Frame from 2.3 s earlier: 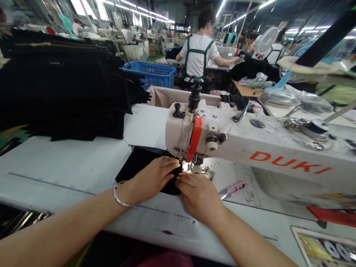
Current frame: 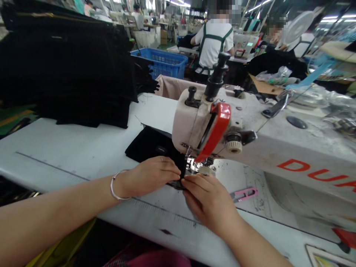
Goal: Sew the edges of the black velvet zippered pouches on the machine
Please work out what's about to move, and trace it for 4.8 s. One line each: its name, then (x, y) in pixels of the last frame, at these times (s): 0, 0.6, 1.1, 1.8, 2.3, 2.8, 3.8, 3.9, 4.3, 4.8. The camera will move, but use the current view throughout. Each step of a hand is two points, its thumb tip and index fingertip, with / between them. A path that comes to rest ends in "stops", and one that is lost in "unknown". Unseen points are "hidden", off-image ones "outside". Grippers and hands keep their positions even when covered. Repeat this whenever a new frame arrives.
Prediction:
black velvet zippered pouch: (157, 152) (159, 135) (160, 136) (149, 192) (156, 187) (158, 189) (158, 183) stops
left hand: (173, 178)/(181, 180) (182, 159)/(184, 161) (179, 156)/(187, 157) (173, 170)/(185, 167) (154, 221)/(175, 198) (140, 208)/(170, 191) (158, 227)/(168, 223) (159, 227)/(169, 227) (158, 229)/(170, 230) (158, 233)/(169, 233)
right hand: (188, 192)/(180, 183) (188, 186)/(184, 172) (188, 186)/(183, 172) (189, 187)/(182, 181) (188, 204)/(178, 197) (175, 226)/(167, 214) (172, 249)/(166, 243) stops

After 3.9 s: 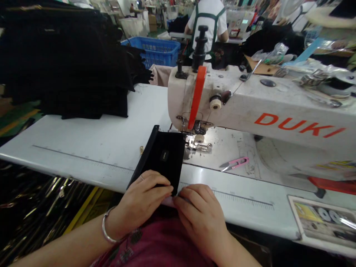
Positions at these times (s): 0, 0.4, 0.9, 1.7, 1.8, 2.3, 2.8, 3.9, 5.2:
black velvet zippered pouch: (161, 159) (162, 159) (161, 159) (166, 137) (167, 135) (167, 124) (165, 118) (154, 154) (156, 147)
left hand: (166, 191)/(174, 190) (165, 192)/(175, 191) (166, 195)/(175, 195) (174, 165)/(180, 166) (176, 160)/(181, 162) (180, 144)/(183, 145) unknown
right hand: (179, 204)/(173, 201) (180, 204)/(174, 202) (179, 203)/(174, 201) (184, 176)/(177, 168) (185, 173)/(179, 165) (188, 159)/(184, 148) (188, 157)/(184, 147) (193, 167)/(183, 167) (192, 164)/(181, 158)

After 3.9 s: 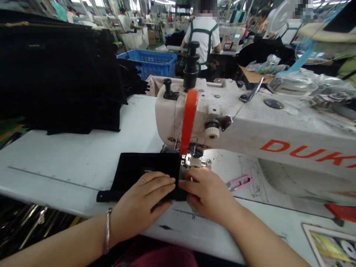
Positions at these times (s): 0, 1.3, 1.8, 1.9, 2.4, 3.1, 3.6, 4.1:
black velvet zippered pouch: (146, 176) (149, 167) (149, 148) (149, 147) (151, 144) (149, 148) (151, 143) (149, 143)
left hand: (169, 200)/(177, 186) (171, 192)/(178, 185) (176, 170)/(181, 164) (176, 169)/(180, 164) (175, 167)/(177, 165) (178, 167)/(178, 168) (179, 159)/(179, 161) (178, 158)/(179, 161)
right hand: (190, 189)/(179, 189) (189, 186)/(177, 179) (190, 178)/(181, 163) (191, 177)/(182, 164) (189, 170)/(191, 169) (187, 172)/(183, 171) (190, 169)/(184, 166) (189, 169)/(183, 167)

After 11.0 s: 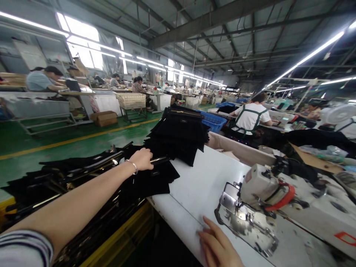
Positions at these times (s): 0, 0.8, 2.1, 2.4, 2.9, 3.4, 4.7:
black velvet zippered pouch: (155, 173) outside (180, 256) (200, 197) (212, 200) (213, 198) (214, 198)
left hand: (154, 166)/(154, 162) (204, 255)/(206, 231) (212, 235)/(209, 232) (224, 200)/(224, 197) (230, 217)/(239, 212) (231, 217)/(242, 213) (228, 226)/(239, 225)
right hand: (207, 244)/(200, 235) (222, 259)/(219, 259) outside/(203, 265) (222, 224)/(216, 220) (240, 231)/(233, 225) (240, 231)/(233, 224) (254, 227)/(257, 228)

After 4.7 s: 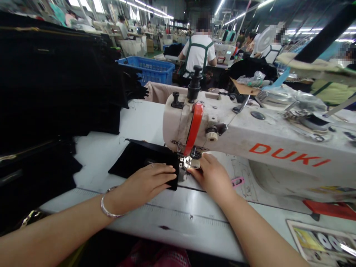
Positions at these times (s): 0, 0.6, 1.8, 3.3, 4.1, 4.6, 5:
black velvet zippered pouch: (146, 163) (146, 163) (149, 156) (150, 157) (148, 142) (148, 139) (145, 145)
left hand: (166, 183)/(177, 176) (168, 187)/(180, 183) (174, 175)/(177, 175) (172, 181)/(178, 181) (176, 164)/(178, 165) (174, 158)/(176, 159) (173, 160)/(176, 161)
right hand: (193, 169)/(195, 169) (177, 194)/(173, 197) (181, 188)/(178, 186) (182, 186)/(177, 184) (181, 185)/(177, 171) stops

